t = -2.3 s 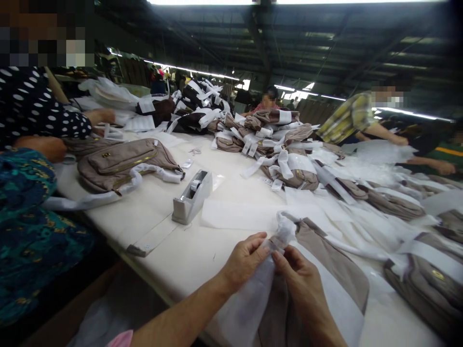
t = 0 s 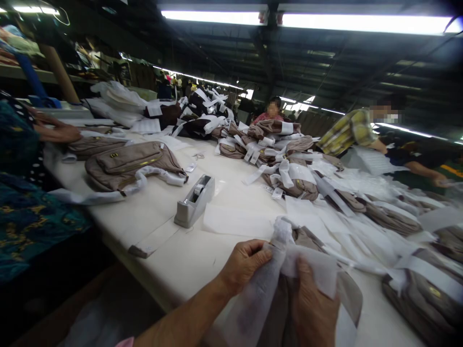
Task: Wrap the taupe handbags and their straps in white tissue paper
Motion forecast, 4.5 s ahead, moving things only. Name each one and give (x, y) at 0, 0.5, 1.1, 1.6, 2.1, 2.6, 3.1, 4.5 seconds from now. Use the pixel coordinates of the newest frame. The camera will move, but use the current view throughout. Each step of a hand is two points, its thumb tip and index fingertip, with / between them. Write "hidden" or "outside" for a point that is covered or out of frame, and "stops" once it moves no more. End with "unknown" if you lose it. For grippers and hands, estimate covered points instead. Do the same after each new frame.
taupe handbag with white paper band: (307, 294) (308, 289) (305, 288) (304, 292) (294, 296) (296, 296) (292, 295) (299, 310)
long white tissue strap sleeve: (257, 299) (255, 303) (255, 301) (253, 300) (249, 305) (252, 305) (250, 306) (250, 300)
small white tissue strip: (311, 266) (299, 248) (278, 241) (283, 248) (277, 253) (268, 241) (263, 241) (273, 245)
left hand: (273, 252)/(277, 254) (279, 261)/(282, 260) (270, 251)/(261, 241) (275, 255)/(269, 243) (277, 259)/(274, 247) (278, 260)/(270, 243) (277, 253)/(273, 246) (273, 248)/(271, 244)
right hand: (301, 257)/(307, 257) (295, 249)/(281, 243) (282, 251)/(277, 247) (286, 263)/(287, 258) (309, 285)/(298, 273) (284, 235)/(281, 226) (282, 259)/(266, 252) (303, 260)/(302, 264)

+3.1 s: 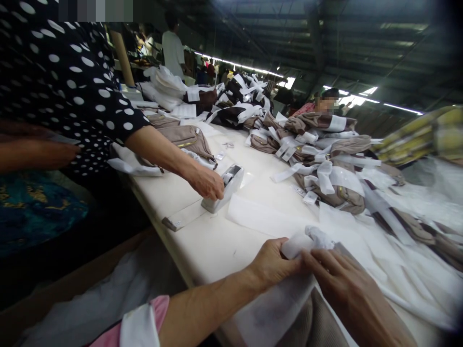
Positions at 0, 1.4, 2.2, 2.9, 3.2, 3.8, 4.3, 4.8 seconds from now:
taupe handbag with white paper band: (329, 316) (335, 335) (323, 323) (321, 323) (323, 323) (333, 322) (322, 319) (349, 319)
long white tissue strap sleeve: (275, 308) (274, 303) (273, 303) (271, 309) (270, 316) (265, 319) (265, 303) (273, 315)
small white tissue strip: (297, 246) (309, 253) (298, 244) (300, 255) (300, 256) (294, 258) (288, 247) (291, 248)
left hand: (316, 265)/(308, 255) (309, 257)/(305, 251) (309, 260)/(306, 254) (313, 270)/(309, 263) (307, 270)/(306, 272) (305, 278)/(304, 272) (293, 262)/(291, 255) (298, 265)/(297, 265)
right hand: (319, 272)/(299, 258) (343, 279)/(338, 283) unknown

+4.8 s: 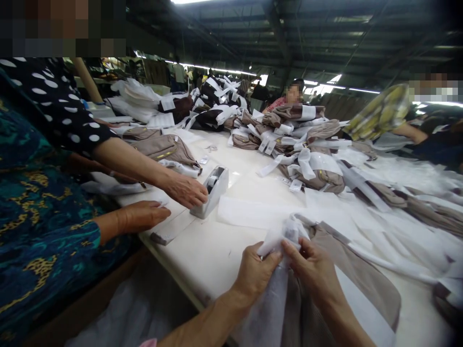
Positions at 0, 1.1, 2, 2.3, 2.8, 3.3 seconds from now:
taupe handbag with white paper band: (336, 294) (338, 293) (344, 297) (343, 288) (338, 286) (330, 280)
long white tissue strap sleeve: (269, 308) (264, 308) (263, 318) (263, 316) (260, 308) (263, 299)
small white tissue strip: (279, 239) (278, 241) (288, 245) (287, 246) (280, 240) (271, 241)
left hand: (286, 254)/(286, 254) (280, 251)/(283, 254) (281, 267)/(286, 240) (277, 267)/(283, 241) (275, 254)/(274, 231) (275, 249)/(275, 247)
right hand: (283, 242)/(287, 252) (284, 244)/(281, 245) (290, 241)/(298, 247) (293, 242)/(293, 249) (284, 242)/(293, 253) (277, 240)/(283, 234)

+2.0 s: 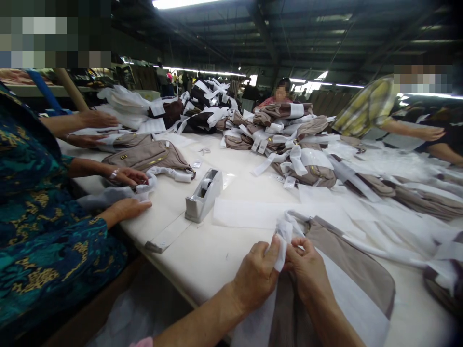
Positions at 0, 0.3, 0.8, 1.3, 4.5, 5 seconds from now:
taupe handbag with white paper band: (336, 289) (336, 280) (330, 279) (322, 274) (323, 290) (324, 302)
long white tissue strap sleeve: (260, 318) (261, 316) (257, 308) (260, 299) (264, 295) (267, 299)
small white tissue strip: (282, 243) (281, 244) (273, 238) (265, 240) (260, 235) (258, 234)
left hand: (276, 265)/(279, 238) (272, 265)/(277, 239) (269, 253)/(268, 230) (269, 248)/(269, 245) (265, 242)/(263, 244) (263, 242)/(260, 246)
right hand: (283, 239)/(292, 244) (286, 239)/(287, 246) (277, 239)/(287, 250) (270, 238)/(277, 232) unknown

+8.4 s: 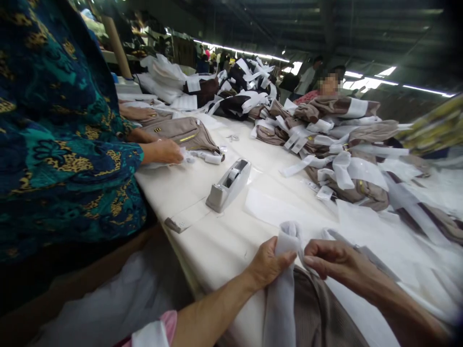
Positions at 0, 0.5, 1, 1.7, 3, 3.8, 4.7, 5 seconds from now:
taupe handbag with white paper band: (336, 304) (329, 292) (324, 293) (326, 294) (332, 297) (337, 314) (328, 280) (337, 276)
long white tissue strap sleeve: (281, 304) (280, 297) (279, 300) (279, 304) (278, 304) (281, 305) (283, 303) (278, 315)
small white tissue strip: (288, 243) (286, 243) (284, 244) (287, 244) (288, 245) (289, 245) (301, 259) (309, 262)
piece of clear tape: (302, 254) (292, 249) hidden hidden hidden hidden hidden hidden
left hand: (297, 255)/(293, 249) (296, 255)/(293, 248) (295, 255)/(291, 252) (295, 256)/(292, 252) (294, 255)/(292, 248) (297, 254)/(296, 252) (308, 285)/(304, 269) (315, 294)/(307, 269)
right hand: (305, 259)/(314, 273) (295, 254)/(308, 270) (286, 256)/(299, 267) unknown

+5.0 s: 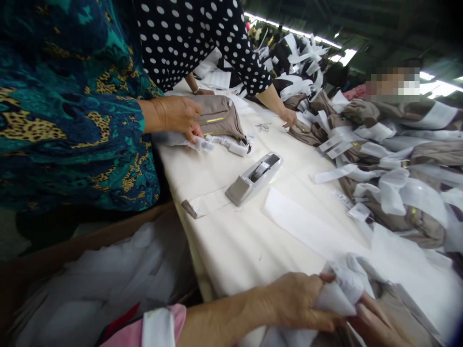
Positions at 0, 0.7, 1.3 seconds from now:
taupe handbag with white paper band: (380, 323) (376, 336) outside
small white tissue strip: (340, 292) (336, 284) (323, 279)
left hand: (345, 333)/(333, 297) (337, 331)/(318, 259) (330, 307)/(316, 257)
right hand: (352, 300)/(329, 278) (329, 291)/(319, 279) (329, 287)/(318, 286)

